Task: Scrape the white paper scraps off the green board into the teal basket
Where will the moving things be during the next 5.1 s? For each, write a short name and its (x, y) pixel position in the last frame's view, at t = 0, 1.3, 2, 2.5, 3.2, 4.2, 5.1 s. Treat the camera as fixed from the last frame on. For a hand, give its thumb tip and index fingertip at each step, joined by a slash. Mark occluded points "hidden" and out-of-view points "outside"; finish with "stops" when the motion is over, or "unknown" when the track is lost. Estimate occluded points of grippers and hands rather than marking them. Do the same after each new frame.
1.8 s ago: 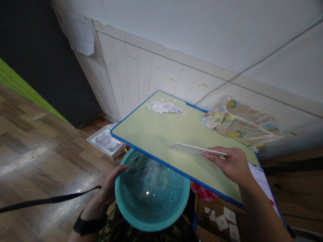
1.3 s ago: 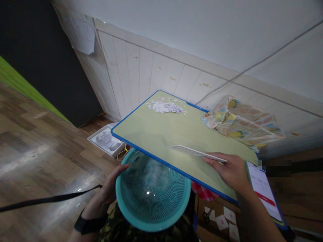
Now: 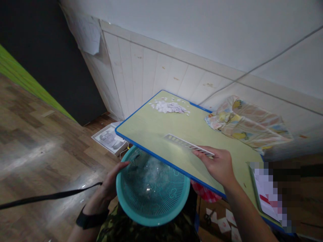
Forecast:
white slotted plastic scraper: (189, 146) (208, 121) (188, 114) (179, 112) (172, 109) (177, 114) (187, 121)
right hand: (196, 151)/(193, 148) (214, 123)/(215, 124) (194, 117)/(194, 119) (185, 114)/(185, 115) (178, 111)/(179, 112) (181, 113)/(182, 112) (192, 125)/(193, 125)

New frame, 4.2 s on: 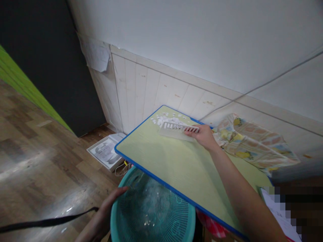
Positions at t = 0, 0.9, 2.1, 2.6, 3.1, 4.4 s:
white slotted plastic scraper: (180, 132) (190, 140) (195, 164) (191, 160) (196, 163) (196, 174)
right hand: (185, 132)/(184, 130) (196, 144)/(196, 144) (203, 169)/(199, 166) (201, 165)/(197, 163) (204, 168)/(200, 165) (205, 179)/(201, 177)

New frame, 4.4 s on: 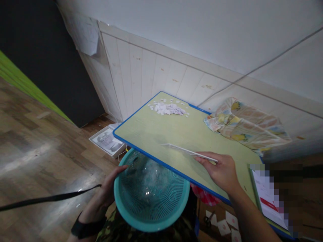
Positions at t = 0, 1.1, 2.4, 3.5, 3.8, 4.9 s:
white slotted plastic scraper: (190, 153) (190, 163) (184, 146) (184, 159) (184, 163) (180, 157)
teal plastic basket: (152, 188) (151, 187) (146, 182) stops
right hand: (198, 157)/(195, 155) (197, 167)/(193, 166) (192, 151)/(189, 149) (191, 162)/(186, 161) (193, 165)/(189, 164) (188, 160)/(184, 160)

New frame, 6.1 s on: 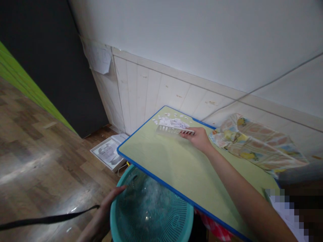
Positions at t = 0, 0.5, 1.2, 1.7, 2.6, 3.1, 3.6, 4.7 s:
white slotted plastic scraper: (175, 131) (173, 138) (197, 146) (184, 144) (200, 154) (207, 156) (208, 158) (199, 153)
teal plastic basket: (151, 208) (151, 208) (151, 209) (151, 210) (153, 213) (154, 215) (156, 218) (157, 218)
left hand: (127, 185)/(128, 190) (121, 196)/(124, 188) (126, 187)/(131, 192) (126, 188)/(129, 192) (128, 189)/(132, 193) (130, 190)/(134, 193) (132, 191)/(136, 193) (134, 191)/(139, 195)
right hand: (181, 135)/(180, 133) (179, 141)/(179, 138) (203, 148)/(202, 147) (191, 146)/(191, 145) (206, 156)/(206, 156) (216, 158)/(215, 157) (218, 162)/(217, 161) (208, 157)/(207, 158)

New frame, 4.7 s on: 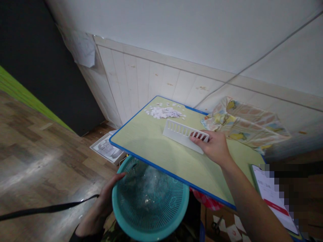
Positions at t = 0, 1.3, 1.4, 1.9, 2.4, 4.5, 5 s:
white slotted plastic scraper: (186, 136) (182, 137) (181, 139) (182, 139) (179, 135) (190, 125) (177, 118)
right hand: (193, 138)/(193, 140) (189, 140)/(188, 139) (188, 141)/(188, 141) (190, 141)/(190, 141) (185, 138)/(184, 137) (196, 128)/(195, 127) (183, 121)/(183, 121)

